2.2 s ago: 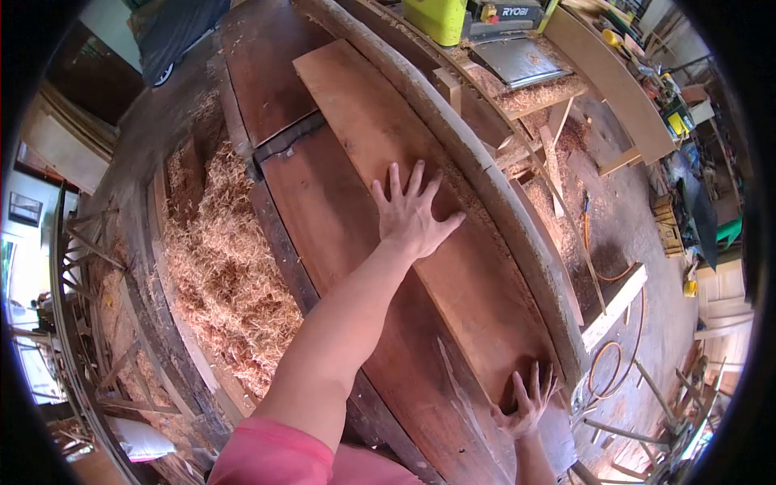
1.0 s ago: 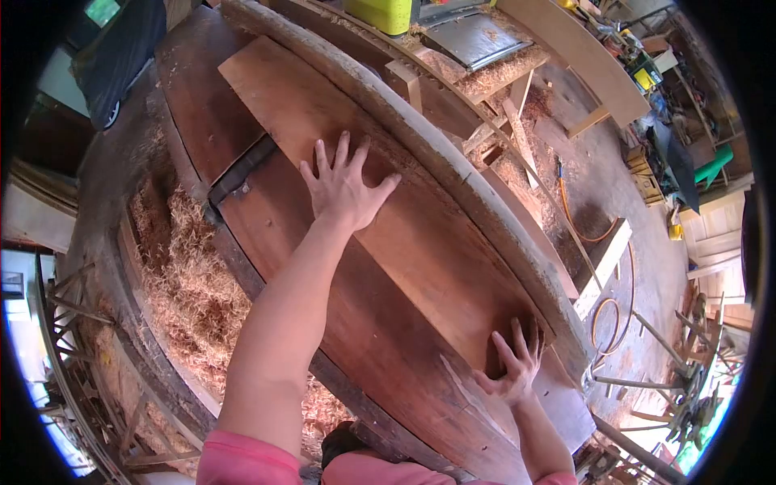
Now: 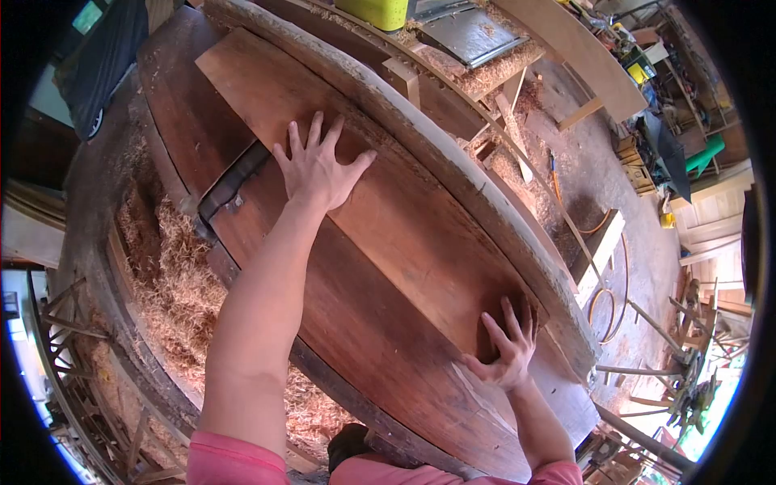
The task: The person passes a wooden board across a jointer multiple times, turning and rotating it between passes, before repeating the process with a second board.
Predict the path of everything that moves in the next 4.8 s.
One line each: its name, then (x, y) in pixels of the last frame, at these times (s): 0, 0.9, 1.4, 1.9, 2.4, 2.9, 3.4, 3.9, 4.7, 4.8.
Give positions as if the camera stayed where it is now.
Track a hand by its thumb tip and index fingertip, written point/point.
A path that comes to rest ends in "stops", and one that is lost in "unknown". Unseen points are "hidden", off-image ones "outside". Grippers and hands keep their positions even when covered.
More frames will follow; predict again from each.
long wooden board: (354, 184) (343, 162) (343, 158) (342, 139) (293, 119) (248, 106) (237, 102) (226, 94) (216, 89) (216, 86)
right hand: (469, 356)/(485, 318) (436, 327)/(455, 285) (418, 305)/(436, 260) (398, 284)/(418, 234) (367, 257)/(390, 206) (342, 237)/(359, 184) (325, 215)/(341, 164) (309, 191)/(321, 143) (287, 169)/(301, 123) (286, 167)/(298, 120)

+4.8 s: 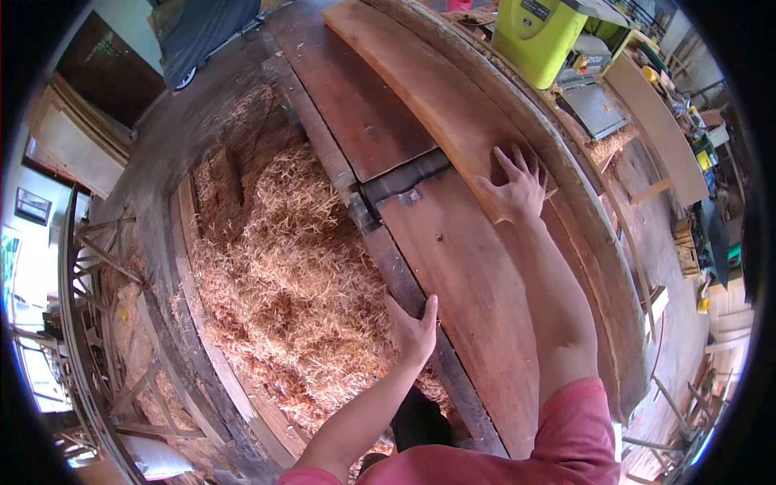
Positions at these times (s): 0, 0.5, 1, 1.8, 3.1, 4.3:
long wooden board: (430, 85) (422, 78) (413, 72) (397, 58) (288, 87) outside
left hand: (435, 296)/(387, 292) (435, 298)/(389, 289) (435, 300)/(389, 288) (437, 306)/(386, 292) (265, 221)/(260, 226) outside
right hand: (481, 182)/(497, 147) (469, 167)/(488, 136) (457, 151)/(477, 122) (434, 123)/(455, 97) (396, 368)/(415, 330) outside

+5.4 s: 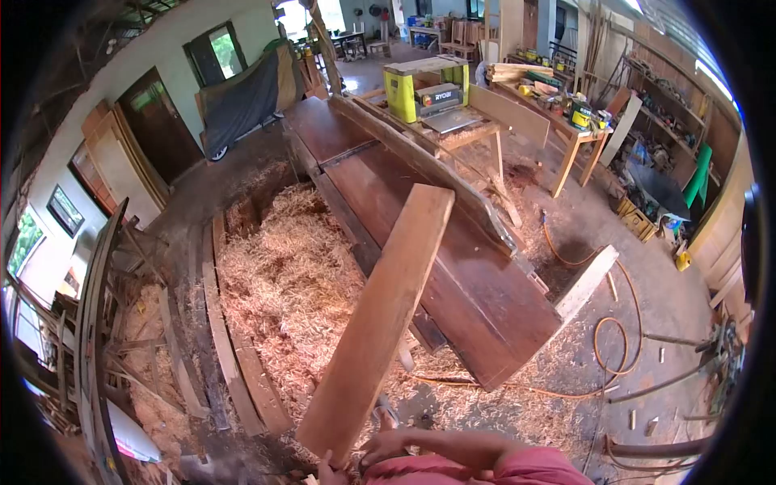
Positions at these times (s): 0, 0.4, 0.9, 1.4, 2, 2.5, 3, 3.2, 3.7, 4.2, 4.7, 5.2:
long wooden board: (386, 309) (366, 303) (373, 286) (393, 250) (437, 213) (433, 192) (419, 180) (418, 178) (415, 179) (409, 170) (403, 166) (395, 162)
left hand: (325, 449)/(335, 447) (254, 404)/(263, 403) (229, 325)/(237, 330) (381, 256)/(352, 250) (461, 229)/(447, 213) (459, 208)/(443, 193) (447, 197)/(432, 185) (445, 195)/(431, 183) unknown
right hand: (363, 461)/(361, 444) (419, 291)/(420, 265) (452, 260)/(462, 239) (488, 312)/(519, 302) (496, 317)/(511, 290) (486, 280)/(500, 263) (474, 266)/(488, 249) (473, 265)/(485, 246) (468, 261)/(480, 244) (460, 252)/(472, 236) (445, 239)/(459, 224) (437, 228)/(443, 215)

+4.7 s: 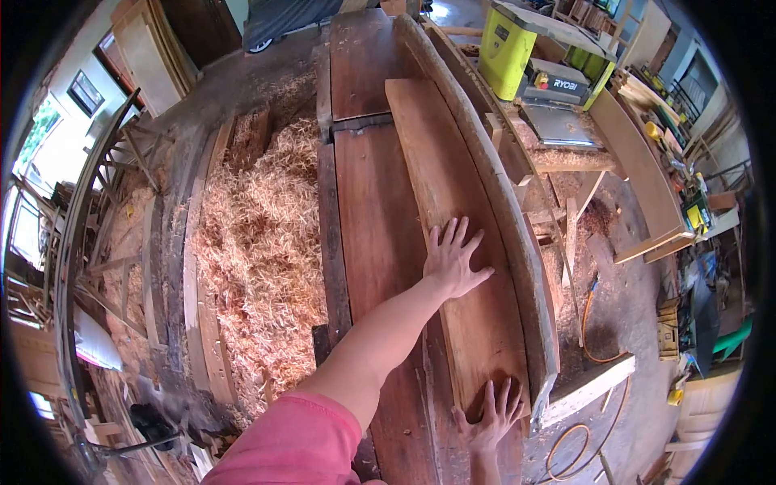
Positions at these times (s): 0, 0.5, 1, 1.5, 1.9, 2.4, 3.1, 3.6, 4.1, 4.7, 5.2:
long wooden board: (461, 218) (452, 199) (448, 187) (457, 203) (470, 198) (451, 161) (414, 117) (402, 99) (389, 84) (391, 78) (388, 77)
left hand: (490, 270)/(478, 229) (483, 244)/(471, 205) (475, 219)/(463, 183) (474, 221)/(468, 189) (438, 278)/(438, 249) (356, 268)/(331, 244) (350, 236)/(315, 224) stops
right hand: (455, 407)/(491, 384) (455, 381)/(479, 356) (452, 349)/(476, 326) (450, 314)/(472, 292) (448, 287)/(471, 263) (439, 253)/(462, 231) (425, 212)/(446, 191) (419, 188)/(439, 166) (413, 170)/(435, 150) (411, 154)/(431, 136) (405, 140)/(426, 123)

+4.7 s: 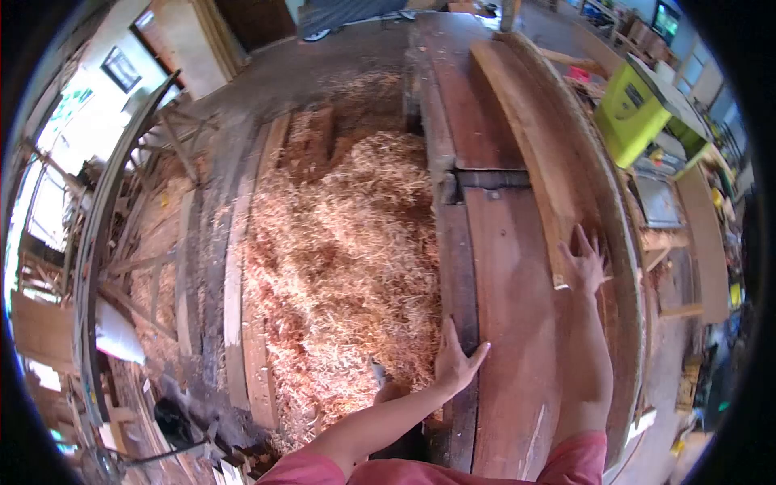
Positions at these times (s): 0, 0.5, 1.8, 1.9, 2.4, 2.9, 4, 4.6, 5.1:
long wooden board: (548, 139) (544, 136) (535, 114) (533, 110) (534, 101) (531, 97) (459, 60) (360, 173) (375, 414)
left hand: (487, 344)/(445, 318) (487, 346)/(446, 318) (486, 303)/(447, 274) (486, 303)/(448, 272) (485, 306)/(448, 273) (482, 310)/(443, 277) (409, 118)/(409, 132) (243, 367)/(235, 342) (229, 472)/(210, 456)
right hand: (561, 247)/(581, 227) (557, 228)/(577, 209) (547, 189)/(565, 174) (546, 186)/(564, 172) (542, 172)/(559, 159) (537, 159)/(555, 147) (422, 356)/(446, 330) (381, 262)/(371, 272) (373, 408)/(343, 395)

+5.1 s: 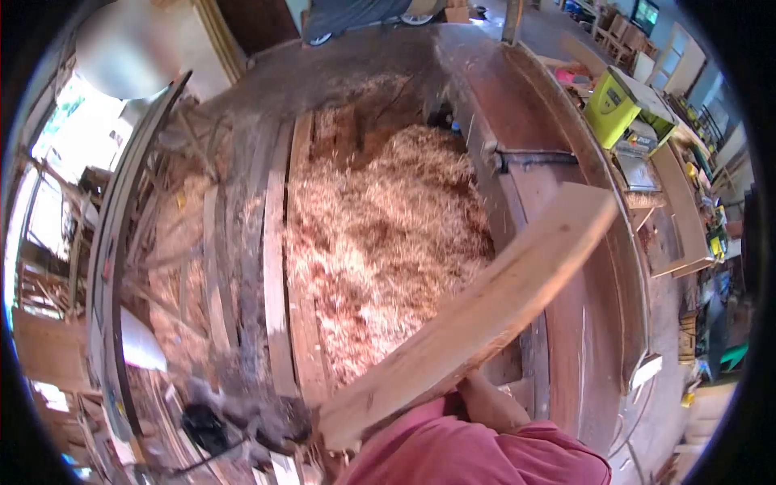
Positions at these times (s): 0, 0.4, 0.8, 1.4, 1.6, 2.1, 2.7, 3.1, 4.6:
long wooden board: (485, 318) (482, 435) (510, 466) (580, 439) (587, 432) (609, 391) (609, 347) (613, 323) (585, 273)
left hand: (345, 429)/(322, 418) (324, 442)/(322, 424) (377, 464)/(387, 437) (516, 381)/(508, 366) (575, 443)/(583, 423) (612, 392)/(615, 368) unknown
right hand: (476, 321)/(447, 319) (512, 415)/(487, 405) (535, 469)/(519, 454) (580, 473)/(599, 457) (580, 471)/(599, 456) outside/(597, 473) (590, 458)/(606, 443) (594, 439)/(606, 426) (599, 389)/(612, 374)

